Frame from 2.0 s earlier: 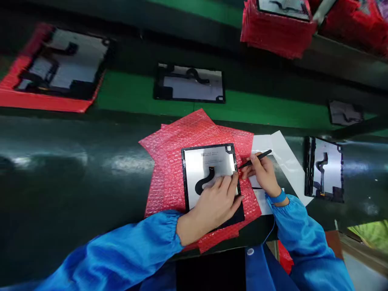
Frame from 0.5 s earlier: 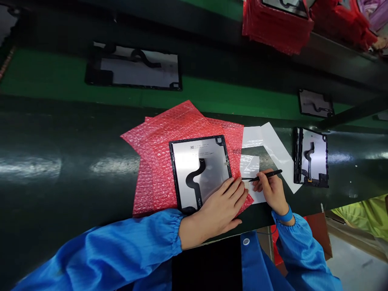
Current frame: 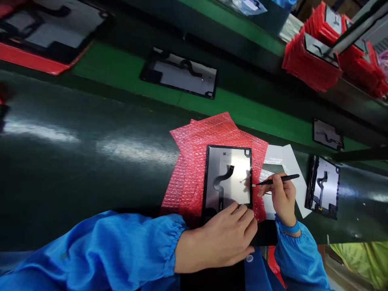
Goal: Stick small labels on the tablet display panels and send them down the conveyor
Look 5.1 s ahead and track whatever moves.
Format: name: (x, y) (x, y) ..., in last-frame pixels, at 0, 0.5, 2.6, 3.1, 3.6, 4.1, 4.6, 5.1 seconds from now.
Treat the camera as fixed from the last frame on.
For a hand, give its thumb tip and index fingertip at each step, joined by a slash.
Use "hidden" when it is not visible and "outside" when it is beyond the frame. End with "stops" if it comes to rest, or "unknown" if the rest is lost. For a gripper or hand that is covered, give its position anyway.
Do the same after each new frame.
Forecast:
black tweezers: (278, 179) (234, 160) hidden hidden hidden (279, 179) (286, 197) (274, 186)
tablet display panel: (228, 183) (236, 177) (228, 81) (203, 72) stops
red bubble wrap sheet: (197, 178) (206, 170) (237, 98) (211, 85) stops
tablet display panel: (180, 73) (180, 73) (180, 73) (155, 60) (115, 39) (206, 160) (203, 157) (195, 151)
left hand: (255, 249)/(251, 221) (237, 223)/(232, 184) (230, 48)/(227, 43) unknown
right hand: (274, 174)/(269, 180) (224, 155)/(225, 162) unknown

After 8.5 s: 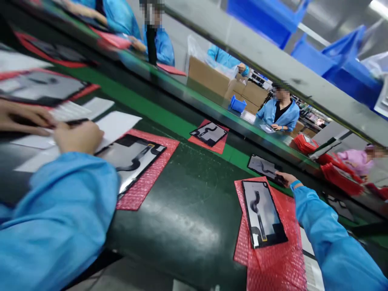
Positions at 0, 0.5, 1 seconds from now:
tablet display panel: hidden (287, 171) (326, 184)

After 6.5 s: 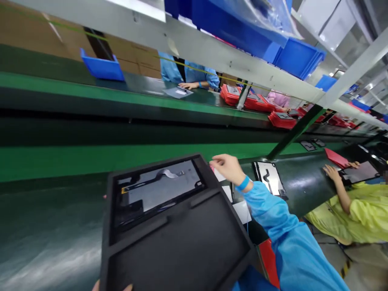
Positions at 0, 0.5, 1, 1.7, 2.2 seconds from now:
black foam tray: hidden hidden (179, 238) (170, 235) (174, 234)
tablet display panel: (271, 179) (270, 178) (248, 183) (176, 263) (180, 265)
right hand: (213, 162)/(215, 159) (275, 173)/(279, 173) (264, 175)/(266, 171) (232, 209)/(234, 202) (270, 174)/(275, 178)

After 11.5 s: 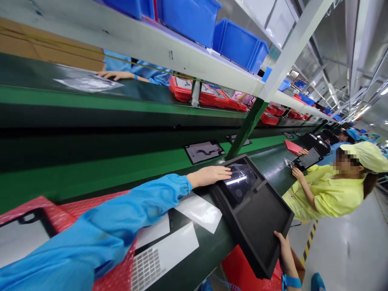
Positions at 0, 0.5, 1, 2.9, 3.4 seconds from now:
black tweezers: (169, 212) (169, 212) (169, 212) (169, 212) (175, 207)
tablet display panel: (24, 241) (24, 241) (24, 241) outside outside
tablet display panel: (204, 151) (200, 150) (193, 150) (237, 178) (237, 178)
left hand: (220, 177)/(232, 180) (204, 152)/(202, 147) (180, 140)/(178, 139) outside outside

